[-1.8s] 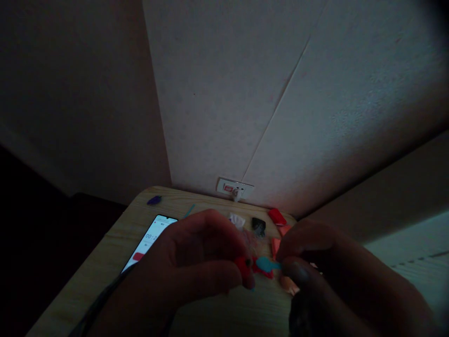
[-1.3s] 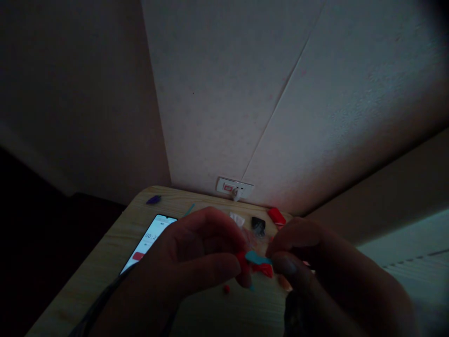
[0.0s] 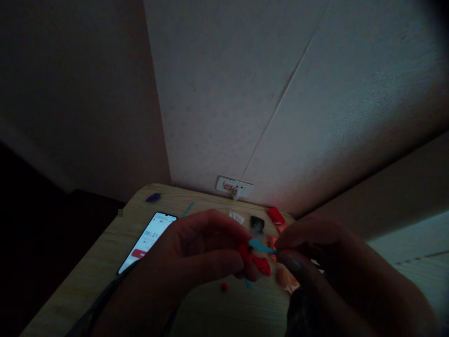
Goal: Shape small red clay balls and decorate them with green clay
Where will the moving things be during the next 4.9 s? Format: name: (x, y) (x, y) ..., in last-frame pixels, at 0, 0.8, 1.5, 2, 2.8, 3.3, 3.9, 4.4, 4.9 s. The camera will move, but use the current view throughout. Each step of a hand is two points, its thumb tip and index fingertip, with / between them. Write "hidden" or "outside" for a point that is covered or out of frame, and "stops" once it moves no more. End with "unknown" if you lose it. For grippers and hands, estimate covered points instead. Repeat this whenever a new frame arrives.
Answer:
red clay ball with dark dot: (245, 253) (249, 256) (249, 256) (246, 256) (248, 259) (254, 267) (254, 268) (254, 271) (254, 280)
light blue sculpting tool: (269, 250) (267, 254) (267, 254) (268, 253) (277, 250) (338, 269) (337, 276) (348, 292) (353, 289)
left hand: (253, 258)/(250, 244) (256, 253)/(249, 251) (258, 253)/(251, 251) (249, 254)/(250, 253) (255, 258)/(250, 254) (259, 264)/(251, 262) (257, 261)/(255, 262) (260, 267)/(255, 268) (269, 297)/(253, 261)
right hand: (279, 251)/(278, 255) (270, 254)/(272, 265) (276, 258)/(270, 260) (283, 261)/(273, 259) (297, 255)/(282, 252) (276, 262)/(263, 266) (266, 269)/(260, 270) (270, 273)/(258, 274) (266, 275)/(260, 276)

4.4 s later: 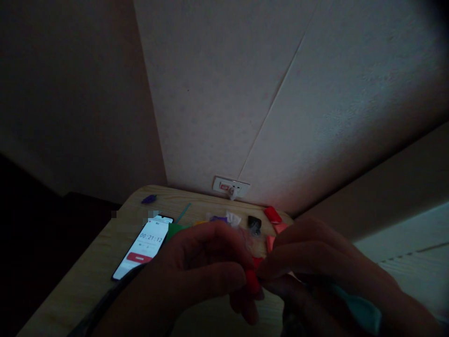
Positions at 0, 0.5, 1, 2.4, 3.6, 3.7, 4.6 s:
red clay ball with dark dot: (252, 280) (252, 290) (255, 296) (252, 296) (256, 298) (254, 294) (244, 286)
light blue sculpting tool: (347, 300) (352, 297) hidden (344, 290) (342, 292) (351, 301) (294, 270)
left hand: (258, 276)/(253, 276) (267, 308)/(251, 268) (266, 311)/(256, 265) (262, 326)/(253, 266) (271, 323)/(258, 265) (268, 316)/(257, 263) (261, 308)/(242, 269)
right hand: (268, 279)/(256, 283) (264, 282)/(258, 285) (265, 284)/(261, 291) (266, 284)/(256, 283) (266, 285)/(259, 294) (262, 281)/(259, 296) (299, 279)/(275, 305)

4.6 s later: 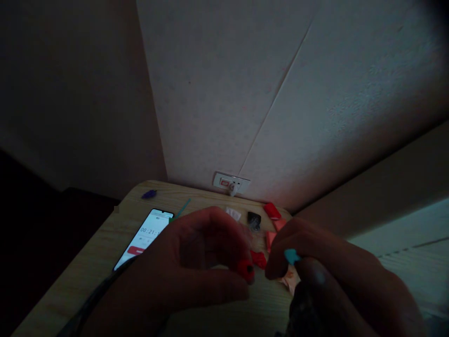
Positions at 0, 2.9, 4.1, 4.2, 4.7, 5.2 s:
red clay ball with dark dot: (245, 271) (243, 260) (236, 258) stops
light blue sculpting tool: (294, 256) (278, 263) (259, 256) stops
left hand: (261, 292)/(242, 256) (252, 273)/(249, 256) (258, 277)/(240, 252) (256, 277)/(241, 251) (257, 275)/(240, 250) (250, 269)/(247, 250)
right hand: (299, 264)/(274, 291) (316, 285)/(269, 237) (309, 288)/(258, 235) (308, 288)/(259, 235) (297, 287)/(257, 239) (303, 284)/(262, 238)

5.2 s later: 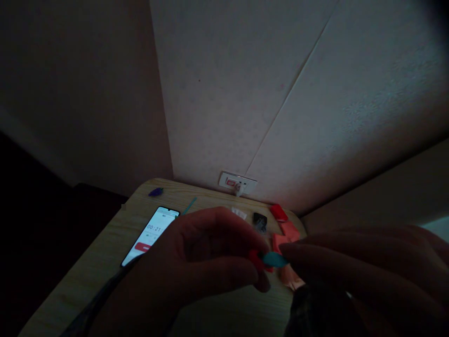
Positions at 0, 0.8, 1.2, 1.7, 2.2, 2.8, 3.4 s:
red clay ball with dark dot: (256, 260) (258, 262) (258, 262) (260, 262) (260, 260) (259, 262) (263, 268)
light blue sculpting tool: (279, 260) (279, 259) (281, 257) (282, 258) (282, 256) (361, 264) hidden
left hand: (271, 275)/(265, 253) (275, 282)/(259, 253) (271, 277)/(259, 250) (266, 268)/(263, 258) (267, 268)/(262, 257) (266, 267)/(263, 258) (268, 280)/(263, 253)
right hand: (332, 296)/(281, 241) (332, 294)/(282, 242) (331, 294)/(283, 244) (320, 286)/(281, 246) (322, 287)/(284, 245) (301, 261)/(274, 242) (287, 286)/(262, 255)

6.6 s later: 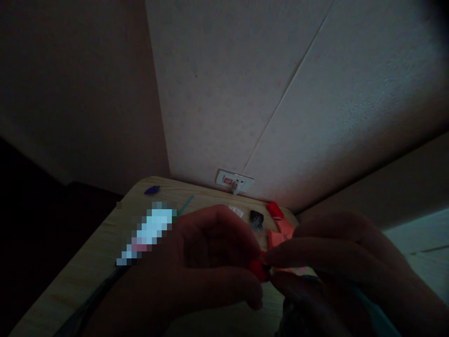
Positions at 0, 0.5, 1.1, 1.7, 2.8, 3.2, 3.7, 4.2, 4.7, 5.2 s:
red clay ball with dark dot: (260, 271) (259, 271) (259, 275) (205, 285) (216, 263) (215, 263) (217, 270) (218, 272) (218, 272) (213, 268)
light blue sculpting tool: hidden hidden hidden (292, 236) (259, 252) (258, 253) (257, 254) (256, 254) (255, 254) (246, 268)
right hand: (280, 258)/(261, 251) (273, 272)/(256, 259) (288, 282)/(259, 258) (271, 233)/(266, 235) (251, 247)/(246, 248) (251, 247)/(246, 250) (250, 249)/(246, 250) (249, 250)/(245, 250) (249, 250)/(245, 249) (241, 266)/(236, 263)

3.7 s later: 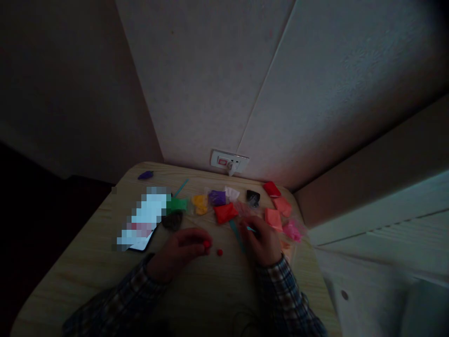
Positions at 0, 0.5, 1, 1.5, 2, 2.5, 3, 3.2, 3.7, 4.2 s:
light blue sculpting tool: (250, 229) (249, 230) (248, 230) (240, 243) (232, 237) (226, 240) (229, 237) (233, 227) (232, 230) (234, 236)
small red clay ball: (220, 253) (220, 253) (220, 253) (220, 253) (227, 243) (223, 244) (220, 245) stops
bag of green clay: (177, 204) (177, 204) (177, 204) (177, 204) (177, 204) (177, 204) (177, 204) (177, 204) (184, 205) (190, 214)
left hand: (208, 247)/(207, 242) (210, 250)/(207, 243) (214, 251)/(217, 249) (205, 247)/(211, 246) (207, 251)/(212, 250) (206, 247)/(212, 248) (197, 240)/(208, 233) (183, 214)/(190, 199) (183, 210)/(191, 197) (188, 218)/(196, 206)
right hand: (243, 225)/(240, 227) (242, 226)/(239, 227) (242, 227)/(239, 226) (235, 241)/(230, 239) (228, 243)/(225, 240) (223, 243)/(220, 240) (224, 241)/(221, 235) (235, 232)/(225, 224) (229, 237)/(224, 230) (236, 237)/(223, 228)

